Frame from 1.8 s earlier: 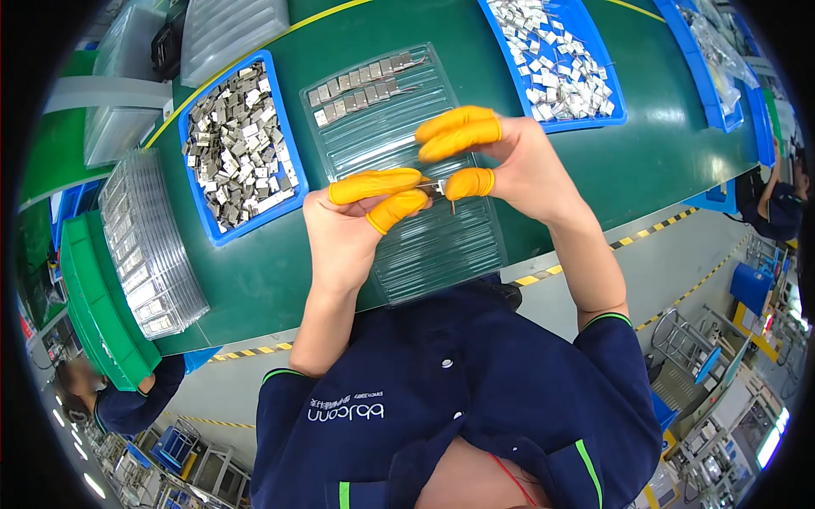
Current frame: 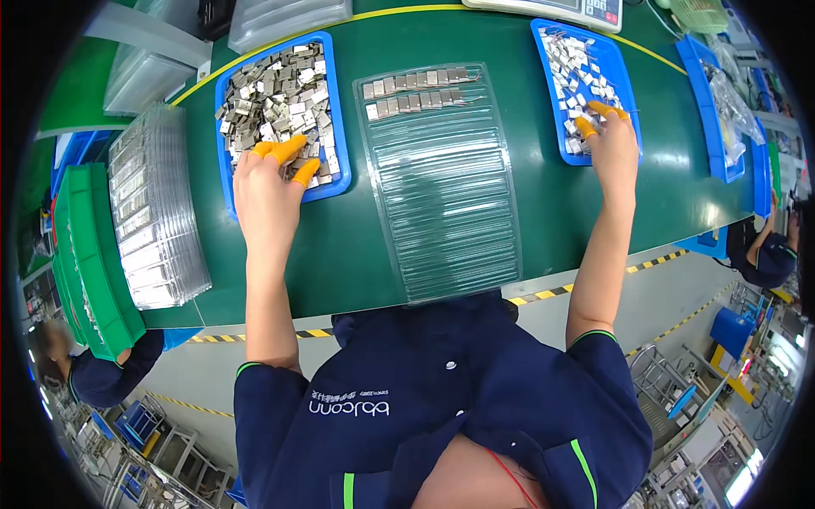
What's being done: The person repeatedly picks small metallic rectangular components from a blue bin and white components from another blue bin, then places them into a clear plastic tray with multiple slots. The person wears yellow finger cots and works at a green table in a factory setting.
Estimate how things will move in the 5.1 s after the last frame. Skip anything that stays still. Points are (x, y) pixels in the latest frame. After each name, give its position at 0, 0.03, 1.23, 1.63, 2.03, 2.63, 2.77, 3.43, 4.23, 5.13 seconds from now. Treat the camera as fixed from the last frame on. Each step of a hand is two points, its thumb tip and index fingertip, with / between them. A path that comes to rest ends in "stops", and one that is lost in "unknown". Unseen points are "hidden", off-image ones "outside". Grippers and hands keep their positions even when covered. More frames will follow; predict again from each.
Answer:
small rectangular metal shell: hidden hidden (308, 133) (410, 151) (436, 158) (435, 163) (435, 167) (443, 186) (442, 168) (458, 165)
white component with wire leads: hidden hidden (622, 111) (468, 136) (451, 166) (458, 166) (448, 170) (449, 189) (446, 166) (462, 167)
left hand: (302, 164)/(285, 151) (300, 162)/(282, 152) (300, 141)/(294, 126) (410, 165)/(407, 138) (419, 169)/(422, 150) (422, 174)/(422, 156) (422, 175)/(423, 158) (435, 194)/(439, 175) (421, 161)/(430, 144) (445, 168)/(442, 147)
right hand: (589, 122)/(596, 110) (586, 122)/(594, 110) (623, 119)/(628, 105) (482, 151)/(488, 128) (466, 177)/(473, 157) (469, 177)/(471, 158) (464, 180)/(464, 161) (453, 198)/(454, 179) (459, 176)/(470, 154) (472, 187)/(469, 164)

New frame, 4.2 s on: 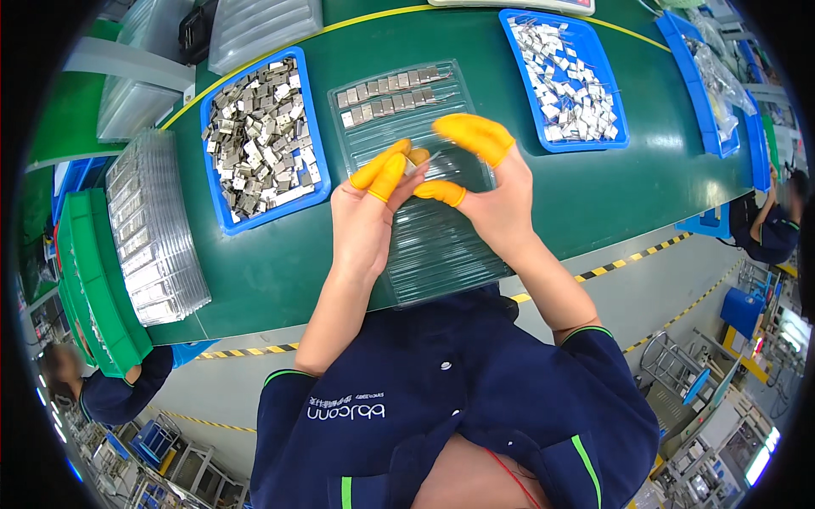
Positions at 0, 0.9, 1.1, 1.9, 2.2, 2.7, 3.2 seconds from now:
small rectangular metal shell: (419, 167) (434, 162) (434, 156) (457, 172) (421, 87) (443, 93) hidden
white component with wire leads: (423, 164) (438, 164) (436, 158) (459, 173) (425, 86) (445, 93) hidden
left hand: (396, 162)/(406, 145) (421, 167)/(418, 147) (419, 162)/(419, 144) (447, 177)/(453, 159) (405, 90)/(409, 78) (399, 101)/(403, 76) (429, 136)/(434, 95)
right hand: (434, 173)/(443, 150) (449, 183)/(444, 161) (452, 181)/(447, 157) (465, 196)/(450, 183) (465, 98)/(465, 73) (467, 96)/(462, 82) (462, 103)/(457, 91)

